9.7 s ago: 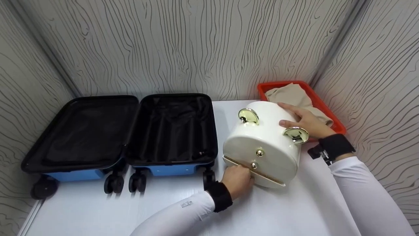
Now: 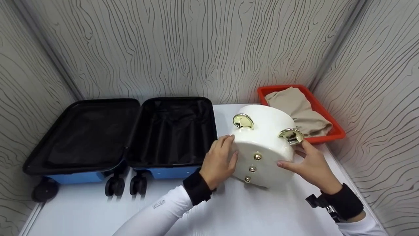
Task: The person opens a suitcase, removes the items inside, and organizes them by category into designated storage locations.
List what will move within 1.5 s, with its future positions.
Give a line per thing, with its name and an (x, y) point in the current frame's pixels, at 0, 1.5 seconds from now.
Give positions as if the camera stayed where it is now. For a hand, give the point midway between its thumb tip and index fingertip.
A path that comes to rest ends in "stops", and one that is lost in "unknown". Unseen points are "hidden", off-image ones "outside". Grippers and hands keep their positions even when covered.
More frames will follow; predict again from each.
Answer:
white round organizer box with gold ears: (263, 146) (246, 117)
white organizer drawer with gold knob: (249, 179) (245, 147)
left hand: (241, 149) (233, 124)
right hand: (289, 155) (275, 120)

